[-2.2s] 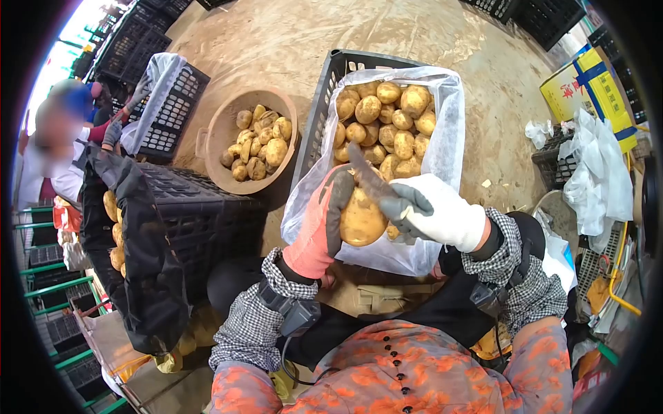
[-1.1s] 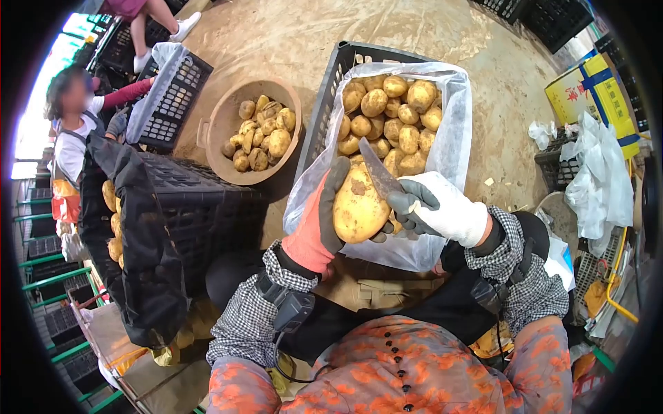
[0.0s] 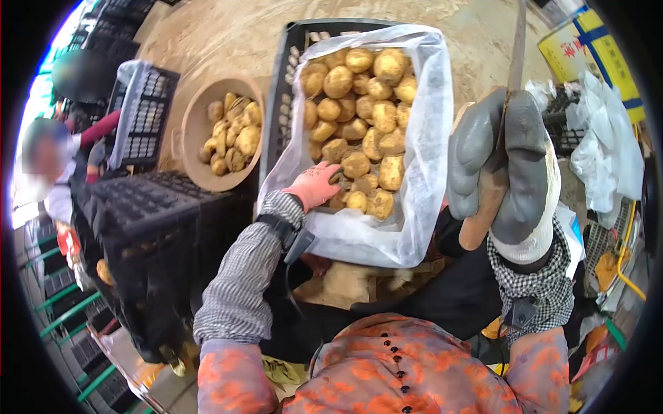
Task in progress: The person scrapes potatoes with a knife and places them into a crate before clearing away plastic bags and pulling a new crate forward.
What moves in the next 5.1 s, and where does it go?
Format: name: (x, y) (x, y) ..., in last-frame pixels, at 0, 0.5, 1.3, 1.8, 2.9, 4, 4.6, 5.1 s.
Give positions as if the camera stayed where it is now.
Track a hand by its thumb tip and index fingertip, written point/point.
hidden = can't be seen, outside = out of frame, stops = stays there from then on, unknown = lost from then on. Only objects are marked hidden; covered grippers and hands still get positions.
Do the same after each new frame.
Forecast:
knife with wooden handle: (502, 129) (519, 109) (448, 133) (469, 143) (522, 128) (505, 98) (356, 224) (381, 184)
small yellow potato: (356, 201) (356, 201) (340, 202) (98, 278) hidden hidden hidden hidden
round yellow potato: (355, 165) (355, 165) (355, 165) (355, 165) (355, 165) (368, 164) (323, 190) (329, 197)
left hand: (336, 188)/(337, 165) (342, 210)/(359, 186) (340, 199)/(347, 179) (104, 302)/(112, 273) (219, 214)/(245, 190) (364, 161)/(370, 152) (270, 180)/(330, 167) (333, 244)/(273, 156)
right hand: (523, 97)/(472, 148) (527, 71)/(481, 131) (456, 91)/(425, 129) (475, 103)/(443, 134) (547, 85)/(493, 101) (506, 50)/(475, 70) (362, 236)/(363, 216) (364, 165)/(359, 167)

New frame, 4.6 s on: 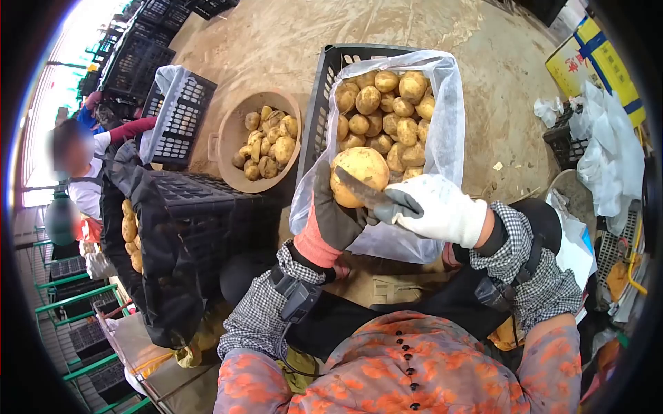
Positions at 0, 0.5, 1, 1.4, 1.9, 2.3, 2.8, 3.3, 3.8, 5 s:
knife with wooden handle: (385, 203) (406, 167) (432, 140) (479, 120) (479, 104) (408, 163) (377, 171) (380, 177) (392, 174) (383, 173)
round yellow potato: (358, 177) (367, 175) (160, 191) hidden hidden hidden hidden hidden hidden hidden
oval yellow potato with dirt patches: (365, 183) (365, 183) (365, 183) (365, 183) (361, 175) (355, 163) (345, 166) (342, 171) (357, 180) (344, 180)
left hand: (316, 162)/(365, 158) (368, 211)/(325, 139) (145, 220)/(162, 161) (365, 191)/(364, 164) (362, 195)/(366, 174) (340, 151)/(354, 135) (362, 189)/(343, 136) (351, 176)/(349, 145) (369, 204)/(359, 149) (322, 151)/(347, 148)
right hand: (390, 212)/(391, 198) (394, 149)/(389, 157) (422, 121)/(410, 120) (484, 101)/(448, 105) (478, 93)/(455, 81) (403, 154)/(391, 161) (370, 171)/(375, 190) (374, 159)/(381, 192) (387, 170)/(384, 185) (376, 158)/(378, 186)

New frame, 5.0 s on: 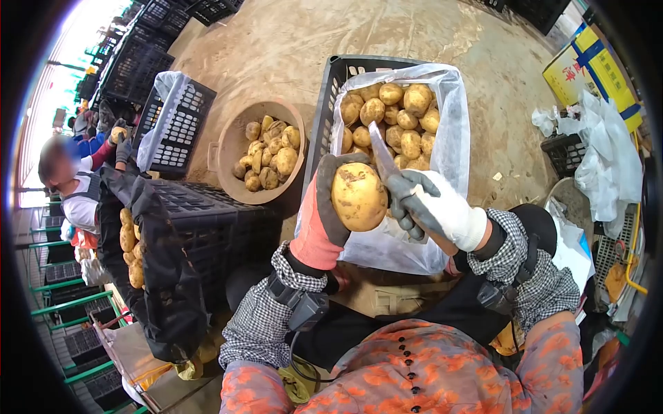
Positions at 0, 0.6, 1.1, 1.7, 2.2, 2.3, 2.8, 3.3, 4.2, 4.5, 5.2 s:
knife with wooden handle: (399, 190) (384, 203) (398, 193) (396, 183) (443, 174) (476, 167) (557, 134) (529, 150) (384, 202) (385, 205) (381, 214)
oval yellow potato with dirt patches: (358, 197) (353, 202) (360, 190) (354, 199) (130, 229) (127, 254) hidden hidden hidden hidden hidden
muddy potato with root: (391, 207) (391, 207) (391, 207) (391, 207) (391, 207) (391, 207) (395, 203) (397, 180) (353, 196) (363, 207) (358, 210)
left hand: (337, 167)/(360, 164) (356, 188)/(354, 169) (328, 166)/(348, 156) (325, 183)/(359, 162) (140, 246)/(142, 193) (126, 246)/(145, 184) (395, 207)/(388, 196) (380, 157)/(405, 164) (372, 220)/(353, 165) (376, 227)/(361, 176) (377, 222)/(364, 171)
right hand: (393, 176)/(393, 203) (382, 209)/(392, 219) (391, 174)/(387, 201) (392, 178)/(399, 200) (442, 155)/(431, 190) (484, 148)/(460, 185) (561, 112)/(535, 144) (539, 122)/(513, 160) (377, 204)/(378, 217) (382, 213)/(385, 226) (377, 222)/(385, 216)

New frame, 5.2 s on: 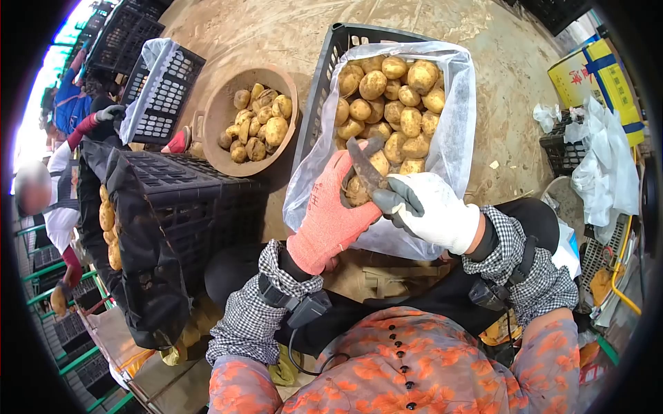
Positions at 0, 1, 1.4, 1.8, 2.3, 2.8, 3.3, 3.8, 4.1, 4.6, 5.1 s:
knife with wooden handle: (385, 195) (411, 192) (404, 181) (393, 188) (391, 189) (392, 215) (399, 185) (399, 186) (408, 181) (396, 184) (392, 188)
muddy potato with root: (362, 188) (367, 180) (378, 182) (366, 191) (358, 193) (368, 202) (362, 191) (343, 187) (352, 185) (348, 189) (344, 194)
left hand: (380, 203)/(370, 145) (384, 207)/(367, 134) (392, 212)/(366, 145) (383, 217)/(363, 158) (383, 225)/(363, 159) (378, 238)/(367, 165) (383, 224)/(366, 152) (336, 167)/(359, 147) (372, 205)/(357, 146) (375, 209)/(355, 147) (372, 211)/(352, 149)
right hand: (381, 203)/(389, 197) (406, 159)/(408, 207) (398, 184)/(400, 197) (393, 201)/(395, 202) (393, 195)/(386, 208) (405, 228)/(396, 211) (405, 204)/(399, 204) (395, 180)/(395, 204) (399, 168)/(396, 199) (395, 179)/(393, 200) (390, 203)/(389, 209)

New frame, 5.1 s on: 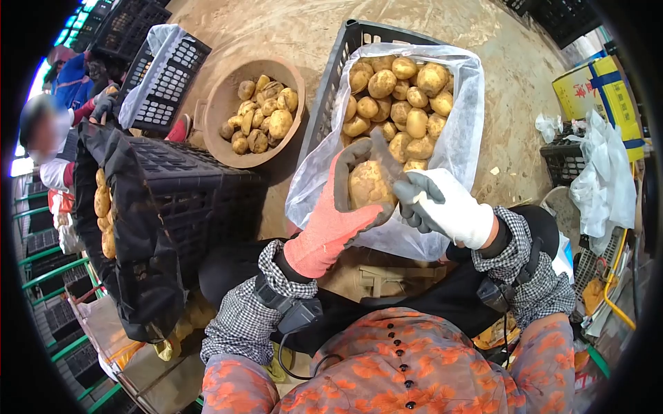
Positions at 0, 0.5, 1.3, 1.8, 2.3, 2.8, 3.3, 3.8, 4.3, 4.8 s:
knife with wooden handle: (404, 186) (398, 190) (542, 194) (594, 212) (594, 195) (567, 166) (458, 193) (425, 167) (411, 183) (429, 184)
muddy potato with root: (371, 186) (367, 188) (79, 211) hidden hidden hidden hidden hidden hidden hidden
large yellow potato with root: hidden hidden (426, 208) (408, 199) (407, 199) (408, 185) (373, 207) (354, 149) (380, 177) (387, 179)
left hand: (386, 208)/(367, 144) (379, 211)/(363, 147) (85, 238)/(102, 147) (403, 206)/(390, 186) (407, 207)/(388, 188) (399, 188)/(396, 167) (355, 191)/(351, 144) (365, 168)/(338, 125) (385, 204)/(365, 139) (393, 199)/(374, 139)
right hand: (402, 201)/(400, 207) (394, 198)/(397, 210) (565, 130)/(548, 167) (615, 160)/(605, 173) (620, 161)/(611, 178) (585, 133)/(566, 142) (461, 173)/(444, 189) (418, 163)/(407, 174) (410, 192)/(408, 197) (422, 164)/(410, 159)

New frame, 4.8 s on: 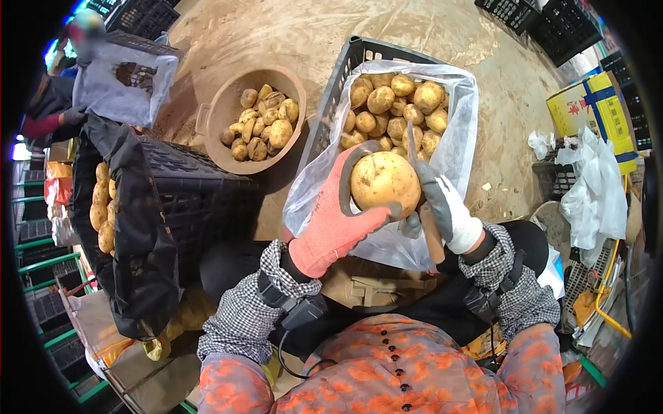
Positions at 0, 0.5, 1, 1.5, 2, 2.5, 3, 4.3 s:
knife with wooden handle: (422, 195) (416, 213) (436, 210) (411, 185) (404, 191) (400, 194) (415, 194) (352, 226)
large yellow potato with root: (385, 185) (375, 186) (373, 184) (386, 188) (379, 191) (369, 193) (371, 189) (314, 201)
left hand: (389, 206)/(372, 151) (315, 141)/(331, 131) (375, 196)/(376, 154) (390, 218)/(374, 158) (383, 217)/(367, 160) (384, 223)/(366, 166) (377, 206)/(363, 156) (326, 206)/(306, 167)
right hand: (416, 176)/(405, 171) (405, 185)/(385, 181) (437, 165)/(414, 195) (416, 197)/(410, 187) (403, 203)/(400, 195) (403, 208)/(395, 195) (409, 192)/(407, 199) (363, 239)/(358, 212)

